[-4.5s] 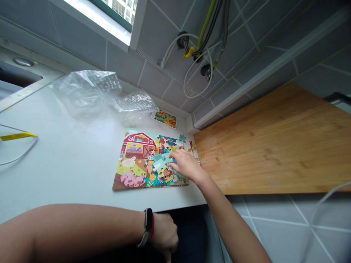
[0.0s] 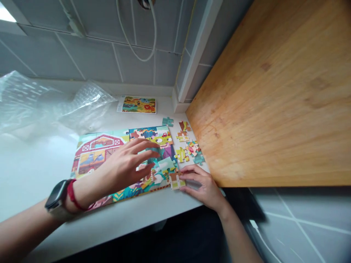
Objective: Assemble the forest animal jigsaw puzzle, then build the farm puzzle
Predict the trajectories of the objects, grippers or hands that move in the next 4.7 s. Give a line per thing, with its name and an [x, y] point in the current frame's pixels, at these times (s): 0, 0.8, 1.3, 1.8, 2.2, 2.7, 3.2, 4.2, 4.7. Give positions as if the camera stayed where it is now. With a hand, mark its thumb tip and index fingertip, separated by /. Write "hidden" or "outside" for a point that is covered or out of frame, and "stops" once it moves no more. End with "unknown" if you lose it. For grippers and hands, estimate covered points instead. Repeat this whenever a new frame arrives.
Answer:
yellow patterned puzzle piece: [182, 155] [182, 155] [182, 155] [182, 155] [182, 155] [182, 155] [182, 155] [183, 153] [164, 161]
left hand: [152, 164]/[159, 159] [161, 169]/[166, 167] [159, 170]/[167, 165] [153, 167]/[158, 161] [125, 179]/[129, 172] [163, 205]/[165, 198] [172, 202]/[178, 195] [179, 160]/[185, 146] [159, 161]/[174, 158]
right hand: [180, 189]/[178, 178] [180, 187]/[176, 178] [179, 183]/[173, 174] [179, 184]/[172, 173] [180, 185]/[178, 169] [184, 180]/[179, 174] [198, 172]/[186, 166] [193, 175]/[184, 175] [190, 174]/[184, 174]

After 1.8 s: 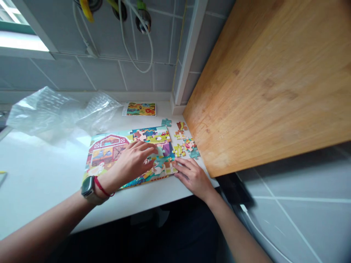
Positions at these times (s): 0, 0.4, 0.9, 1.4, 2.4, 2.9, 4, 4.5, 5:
yellow patterned puzzle piece: [179, 150] [179, 150] [179, 150] [179, 150] [178, 147] [161, 153] [156, 157] [158, 159] [158, 161]
left hand: [152, 159]/[157, 155] [129, 169]/[133, 164] [161, 188]/[163, 184] [169, 188]/[174, 183] [176, 154]/[181, 141] [158, 154]/[171, 151] [156, 167]/[157, 155] [155, 166]/[162, 156] [155, 170]/[161, 161]
right hand: [175, 174]/[170, 165] [176, 175]/[174, 161] [180, 171]/[175, 165] [192, 164]/[182, 158] [188, 167]/[180, 166] [185, 166]/[180, 166] [177, 173]/[171, 170] stops

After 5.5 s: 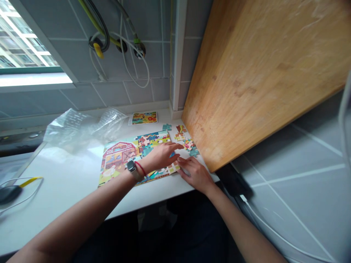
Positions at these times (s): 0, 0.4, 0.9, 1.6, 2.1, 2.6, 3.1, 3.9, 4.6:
yellow patterned puzzle piece: [161, 162] [161, 163] [161, 163] [161, 163] [163, 162] [153, 170] [159, 174] [195, 154] [195, 154]
red multicolored puzzle piece: [188, 145] [188, 145] [188, 147] [131, 167] [136, 186] [140, 189] [140, 194] hidden hidden
left hand: [177, 155]/[182, 149] [182, 147]/[188, 140] [184, 148]/[191, 142] [135, 171]/[139, 159] [132, 188]/[136, 183] [135, 192]/[139, 190] [136, 192]/[138, 178] [149, 170]/[151, 151] [148, 156]/[150, 147]
right hand: [179, 169]/[174, 163] [181, 166]/[176, 163] [180, 166]/[176, 164] [164, 175]/[158, 162] [160, 169]/[154, 160] [142, 181]/[141, 165] [141, 183]/[148, 176] [185, 155]/[192, 149] [186, 156]/[192, 148]

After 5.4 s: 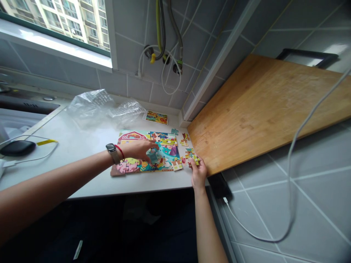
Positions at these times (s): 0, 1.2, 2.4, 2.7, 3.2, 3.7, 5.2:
yellow patterned puzzle piece: [196, 160] [195, 159] [194, 159] [188, 153] hidden hidden hidden
bunch of teal face-down puzzle pieces: [154, 155] [162, 164] hidden hidden [135, 141] stops
left hand: [148, 160]/[159, 150] [158, 166]/[163, 161] unknown
right hand: [192, 158]/[194, 154] [192, 158]/[194, 155] [190, 158]/[193, 155] [183, 154]/[186, 148] [158, 145]/[154, 141] [157, 147]/[153, 142] [161, 142]/[158, 141]

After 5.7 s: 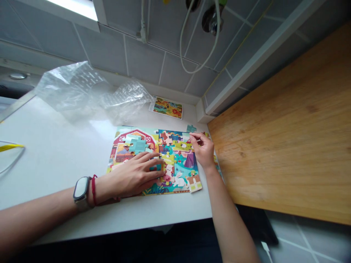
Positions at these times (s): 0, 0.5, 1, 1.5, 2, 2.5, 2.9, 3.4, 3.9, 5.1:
pink and brown puzzle piece: [166, 139] [166, 139] [166, 139] [168, 136] [168, 134] [175, 178] stops
right hand: [190, 136]/[188, 135] [177, 144]/[175, 141] [171, 142]/[168, 135] [166, 144]/[161, 130] [164, 139]/[166, 130] [175, 170]/[180, 162] [177, 172]/[185, 168] [180, 172]/[185, 169] [193, 181]/[193, 170] [192, 187]/[195, 175]

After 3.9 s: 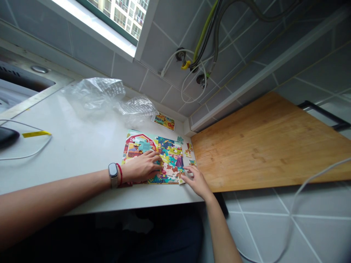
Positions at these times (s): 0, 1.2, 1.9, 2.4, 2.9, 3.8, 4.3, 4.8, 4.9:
cream and brown puzzle piece: [182, 178] [181, 177] [180, 177] [178, 165] [180, 165] [185, 174] [182, 176] stops
right hand: [183, 175]/[182, 168] [181, 180]/[183, 172] [180, 182]/[178, 175] [179, 170]/[176, 164] [182, 169]/[178, 162] [187, 179]/[185, 174] [184, 181]/[183, 173] [193, 172]/[187, 171] [192, 173]/[187, 172]

